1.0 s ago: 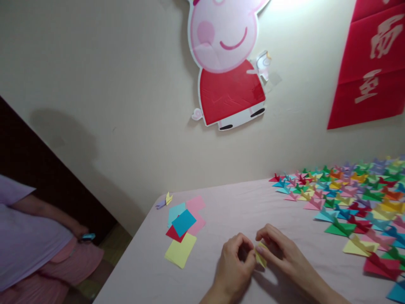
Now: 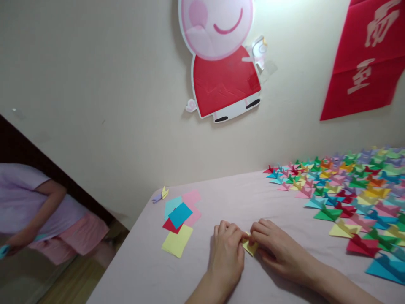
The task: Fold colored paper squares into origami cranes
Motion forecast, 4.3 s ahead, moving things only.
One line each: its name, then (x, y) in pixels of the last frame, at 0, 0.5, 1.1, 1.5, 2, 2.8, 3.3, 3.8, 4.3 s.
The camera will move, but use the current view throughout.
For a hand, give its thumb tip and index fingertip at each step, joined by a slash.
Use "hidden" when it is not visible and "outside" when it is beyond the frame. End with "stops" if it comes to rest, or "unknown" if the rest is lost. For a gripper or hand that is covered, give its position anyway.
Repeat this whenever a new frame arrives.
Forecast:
folded yellow origami paper: (250, 246) (251, 244) (254, 244) (249, 243) (249, 243) (244, 224) (248, 233) stops
left hand: (237, 244)/(250, 243) (243, 243)/(250, 246) (248, 235)/(249, 241) (242, 233)/(245, 237) (243, 228)/(246, 233) (246, 225)/(239, 214) (249, 235)/(250, 224) (252, 238)/(249, 222) unknown
right hand: (262, 247)/(253, 251) (260, 240)/(257, 248) (255, 234)/(257, 241) (250, 233)/(251, 236) (252, 234)/(251, 236) (250, 220)/(253, 227) (249, 227)/(245, 231) (251, 227)/(247, 229) (248, 223)/(249, 227)

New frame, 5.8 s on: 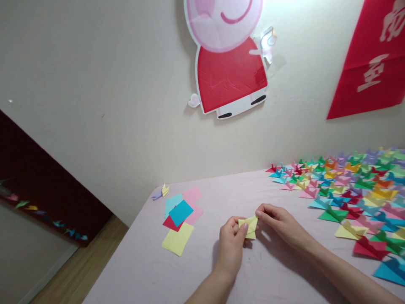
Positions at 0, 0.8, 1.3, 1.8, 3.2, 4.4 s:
folded yellow origami paper: (249, 227) (250, 227) (254, 232) (252, 232) (256, 247) (256, 246)
left hand: (250, 221)/(247, 223) (248, 252)/(253, 231) (248, 252)/(251, 233) (245, 259)/(245, 238) (251, 256)/(257, 254) (250, 236)/(252, 241)
right hand: (255, 211)/(260, 224) (255, 222)/(257, 226) (261, 218)/(256, 220) (266, 224)/(255, 226) (266, 245)/(262, 254) (256, 237)/(260, 240)

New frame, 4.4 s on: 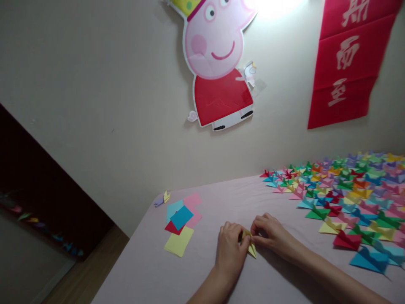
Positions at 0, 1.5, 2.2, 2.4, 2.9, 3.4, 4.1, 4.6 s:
folded yellow origami paper: (251, 245) (249, 243) (250, 246) (250, 246) (249, 234) (252, 234) (252, 238) (253, 233)
left hand: (245, 236)/(247, 240) (243, 229)/(246, 235) (245, 229)/(248, 237) (245, 230)/(247, 237) (246, 241)/(244, 228) (247, 241)/(247, 231) (252, 248)/(251, 237) (263, 262)/(256, 241)
right hand: (251, 236)/(254, 239) (249, 233)/(253, 239) (251, 238)/(255, 241) (251, 238)/(255, 243) (253, 233)/(250, 235) (255, 231)/(251, 235) (251, 232)/(247, 229) (250, 223)/(254, 232)

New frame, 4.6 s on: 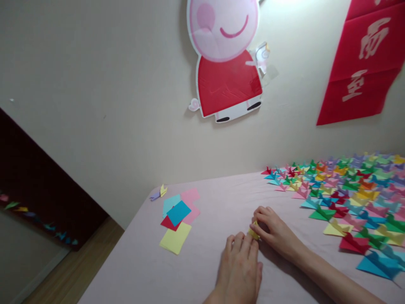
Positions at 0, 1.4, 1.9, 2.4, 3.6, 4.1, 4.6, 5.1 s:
left hand: (264, 263)/(257, 241) (266, 263)/(259, 238) (267, 267)/(258, 239) (265, 268)/(257, 238) (278, 278)/(253, 237) (277, 284)/(250, 240) (269, 287)/(243, 246) (256, 244)/(248, 230)
right hand: (252, 222)/(256, 232) (254, 221)/(257, 226) (253, 224)/(257, 222) (254, 220)/(258, 226) (252, 225)/(251, 228) stops

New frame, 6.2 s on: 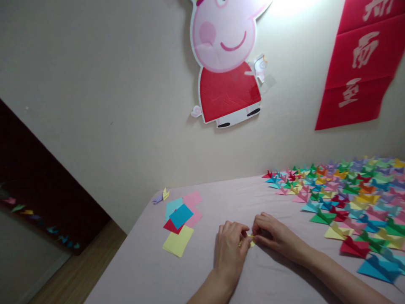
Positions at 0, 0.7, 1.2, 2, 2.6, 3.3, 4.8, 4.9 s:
folded yellow origami paper: (249, 241) (249, 237) (244, 220) (245, 226) (247, 229) stops
left hand: (248, 238)/(250, 235) (244, 232)/(246, 238) (237, 222)/(239, 229) (245, 224)/(244, 229) (249, 226)/(249, 233) (246, 225)/(246, 233) (242, 224)/(242, 228) (242, 224)/(242, 229)
right hand: (253, 235)/(257, 239) (252, 226)/(258, 234) (244, 223)/(245, 229) (245, 224)/(247, 227) (247, 223)/(250, 229) (247, 223)/(249, 227) (244, 226)/(249, 233) (244, 227)/(249, 235)

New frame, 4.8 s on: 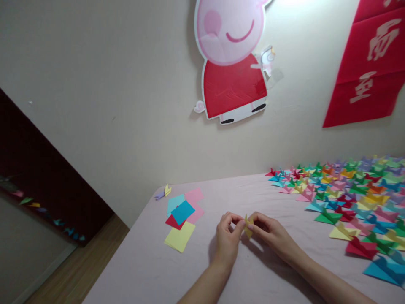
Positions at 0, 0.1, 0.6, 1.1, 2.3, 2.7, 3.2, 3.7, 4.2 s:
left hand: (244, 221)/(244, 226) (244, 221)/(244, 226) (244, 221)/(244, 224) (250, 223)/(249, 228) (252, 227)/(252, 234) (251, 232)/(252, 236) (249, 226)/(251, 231) (248, 226)/(248, 226) (245, 223)/(246, 224)
right hand: (247, 224)/(251, 231) (246, 224)/(251, 232) (248, 224)/(250, 231) (249, 221)/(256, 230) (253, 215)/(258, 225) (253, 215)/(258, 224) (252, 217)/(254, 223) (251, 217)/(253, 222) (250, 220)/(251, 225)

